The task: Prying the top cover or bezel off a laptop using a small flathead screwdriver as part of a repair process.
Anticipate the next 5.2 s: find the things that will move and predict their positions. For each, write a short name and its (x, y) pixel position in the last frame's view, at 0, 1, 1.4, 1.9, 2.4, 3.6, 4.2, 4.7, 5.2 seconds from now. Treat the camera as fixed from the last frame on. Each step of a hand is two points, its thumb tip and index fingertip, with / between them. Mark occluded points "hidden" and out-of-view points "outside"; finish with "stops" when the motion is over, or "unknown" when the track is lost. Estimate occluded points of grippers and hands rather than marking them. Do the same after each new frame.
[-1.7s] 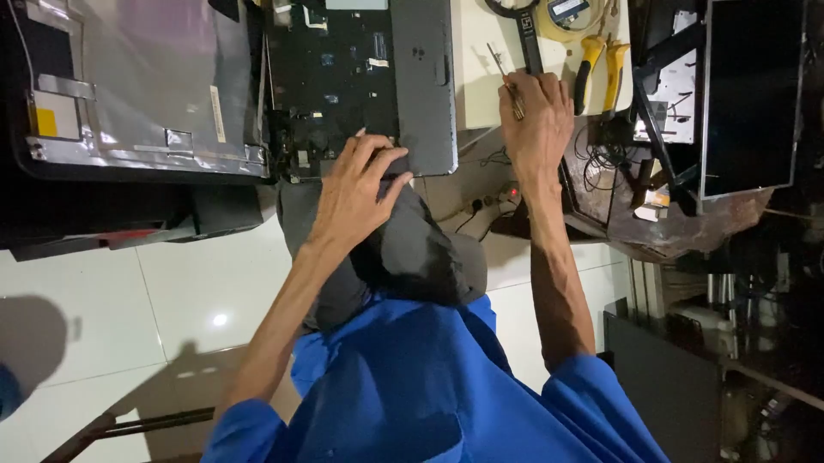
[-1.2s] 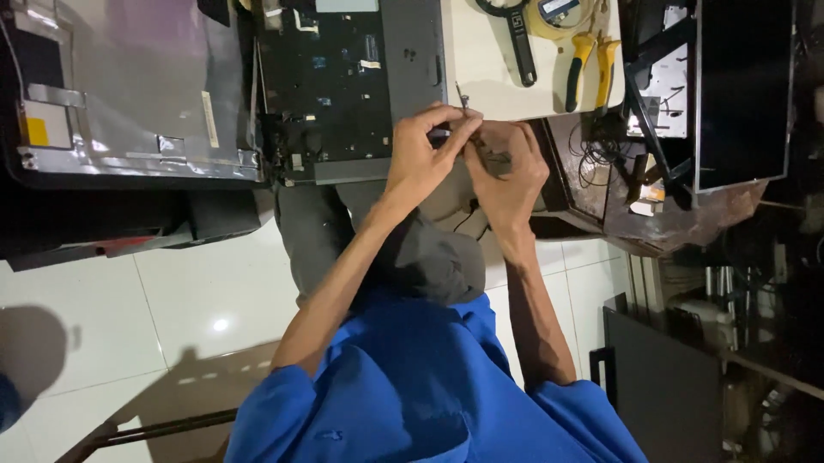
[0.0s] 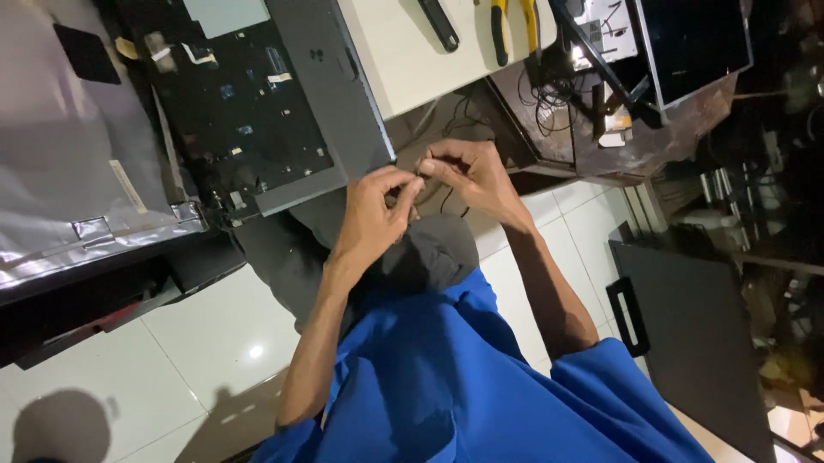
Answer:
small flathead screwdriver: (415, 195) (404, 219) (397, 234) (389, 243) (380, 199) (394, 222) (393, 238) (397, 240) (395, 211)
left hand: (419, 179)/(431, 194) (412, 214)/(416, 228) (406, 237)/(415, 238) (392, 221)/(404, 213) (374, 185)/(382, 184) (364, 230)/(370, 224) (378, 248)/(382, 239) (382, 243)/(368, 222) (330, 197)/(315, 173)
right hand: (423, 162)/(417, 161) outside outside outside (393, 215)/(384, 202) (399, 217)/(391, 216) (382, 239)/(382, 237) (397, 238)/(393, 247) (399, 222)/(389, 202)

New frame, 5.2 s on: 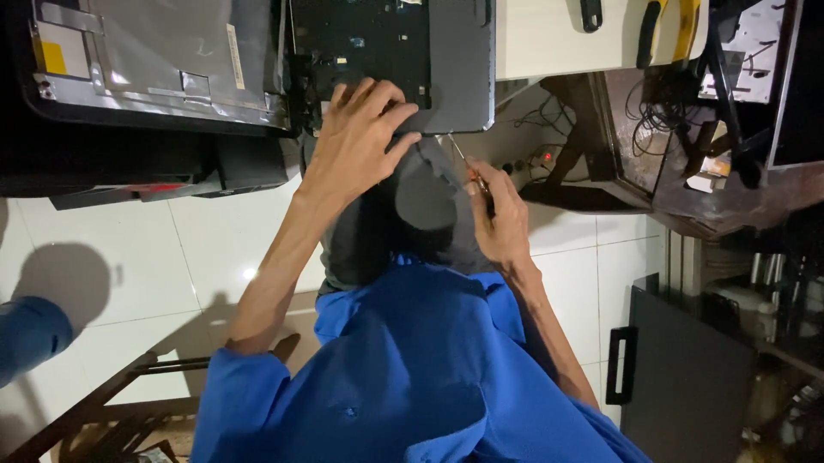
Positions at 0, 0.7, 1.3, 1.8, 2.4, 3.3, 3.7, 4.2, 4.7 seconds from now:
small flathead screwdriver: (474, 174) (467, 171) (470, 169) (467, 163) (467, 166) (461, 154) stops
left hand: (416, 136)/(411, 107) (418, 135)/(407, 105) (420, 133)/(406, 101) (421, 134)/(410, 99) (431, 135)/(411, 104) (427, 128)/(414, 102) (426, 124)/(416, 100) (428, 127)/(418, 97) (433, 129)/(421, 102)
right hand: (474, 186)/(472, 162) (468, 187)/(466, 164) (476, 175)/(466, 174) (472, 172)/(463, 160) (471, 171)/(460, 146) (464, 164)/(451, 141) (464, 164)/(454, 140) (460, 160)/(451, 143) (459, 168)/(452, 146)

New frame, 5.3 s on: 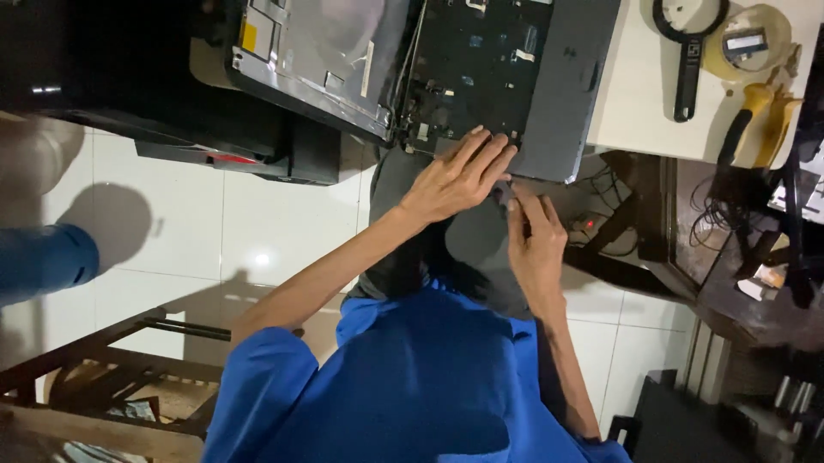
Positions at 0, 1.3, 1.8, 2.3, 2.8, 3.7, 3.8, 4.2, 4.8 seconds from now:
small flathead screwdriver: (515, 203) (509, 192) (510, 193) (507, 194) (477, 195) (480, 201) (480, 201) (477, 193) (467, 189)
partly disassembled gray laptop: (420, 80) (422, 96) (421, 98) (414, 101) (418, 105) stops
left hand: (513, 174)/(510, 149) (394, 158)/(388, 150) (397, 148)/(393, 139) (403, 142)/(411, 145) (443, 176)/(446, 167) (453, 165)/(458, 141) (454, 165)/(457, 140) (456, 164)/(455, 138) (451, 167)/(449, 141)
right hand: (514, 203)/(511, 187) (509, 200)/(500, 188) (510, 201)/(501, 190) (510, 208)/(502, 195) (484, 214)/(478, 199) (482, 214)/(475, 196) (481, 214)/(474, 196) (480, 206)/(474, 188) (467, 199)/(459, 190)

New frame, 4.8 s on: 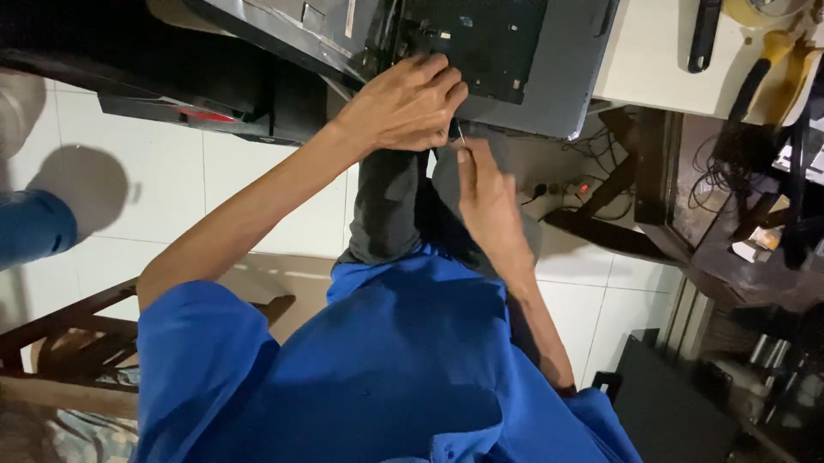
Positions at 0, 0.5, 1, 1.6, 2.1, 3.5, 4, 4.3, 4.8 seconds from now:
small flathead screwdriver: (463, 145) (472, 145) (473, 145) (520, 161) (515, 158) (592, 178) (607, 163) (614, 150) (620, 138)
partly disassembled gray laptop: (412, 46) (412, 45) (411, 40) (411, 39) outside outside outside outside outside
left hand: (445, 121)/(444, 91) (446, 119)/(453, 86) (450, 117)/(458, 83) (453, 119)/(454, 85) (459, 129)/(478, 89) (517, 126)/(511, 97) (513, 126)/(512, 97) (513, 123)/(514, 93) (511, 120)/(515, 91)
right hand: (463, 157)/(454, 147) (471, 154)/(463, 141) (474, 157)/(464, 146) (520, 173)/(514, 171) (514, 168)/(507, 171) (574, 149)/(588, 148) (582, 136)/(579, 132) (585, 126)/(584, 118) (584, 125)/(587, 124)

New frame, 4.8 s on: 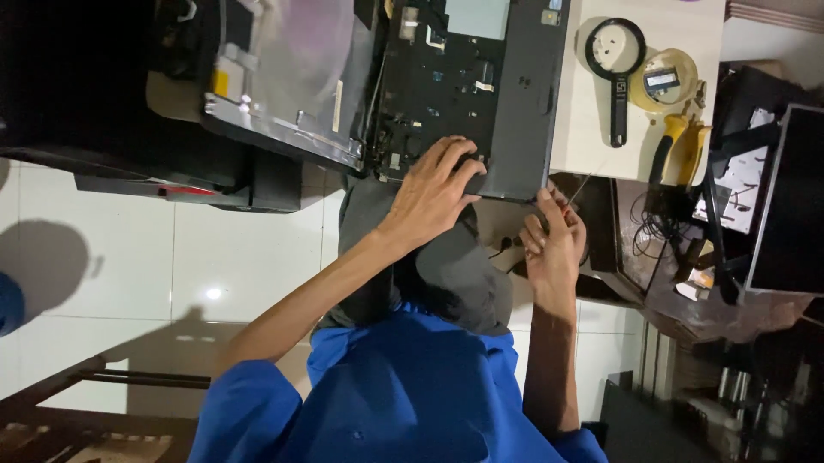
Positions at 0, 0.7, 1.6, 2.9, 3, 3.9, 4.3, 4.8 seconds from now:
small flathead screwdriver: (568, 205) (565, 206) (565, 175) (560, 180) (560, 181) (556, 176) (554, 190) (547, 218)
partly disassembled gray laptop: (393, 93) (391, 93) (391, 92) (394, 105) (394, 107) (397, 118) (392, 124) (390, 127)
left hand: (478, 192)/(480, 170) (475, 193)/(481, 156) (481, 193)/(476, 166) (443, 215)/(452, 206) (427, 215)/(428, 205) (400, 186)/(401, 173) (399, 183)/(396, 190) (367, 170)/(377, 186)
right hand: (539, 195)/(541, 194) (535, 195)/(538, 192) (535, 172)/(536, 202) (540, 172)/(540, 197) (540, 170)/(539, 198) (538, 168)/(532, 196) (526, 182)/(517, 191) (518, 210)/(537, 180)

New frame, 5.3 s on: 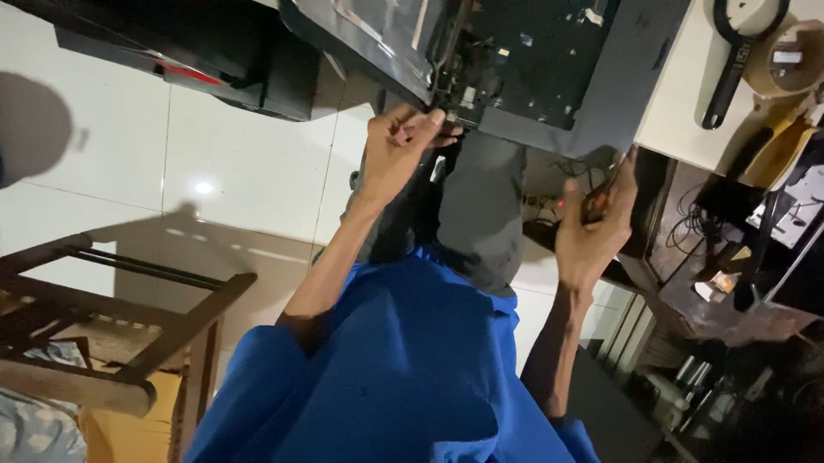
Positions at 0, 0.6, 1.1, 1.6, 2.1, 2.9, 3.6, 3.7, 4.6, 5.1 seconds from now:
small flathead screwdriver: (597, 202) (541, 188) (494, 167) (485, 168) (495, 166) (496, 161) (492, 164) (493, 164) (499, 162) (507, 160)
partly disassembled gray laptop: (480, 62) (494, 78) (486, 77) (488, 73) (481, 74) (479, 75) (479, 77) (480, 77) (490, 64) (491, 62)
left hand: (433, 117)/(430, 131) (459, 136)/(449, 148) (460, 134)/(445, 157) (470, 121)/(437, 160) (481, 123)/(465, 138) (480, 129)/(457, 118) (483, 137)/(474, 121) (485, 138)/(477, 125) (474, 124)/(471, 142) (474, 114)/(477, 149)
right hand: (569, 182)/(623, 151) (536, 185)/(534, 154) (494, 178)/(488, 154) (487, 177)/(483, 149) (498, 175)/(486, 153) (503, 166)/(486, 143) (493, 171)/(483, 148) (495, 172)/(484, 148) (503, 172)/(489, 159) (510, 170)/(502, 159)

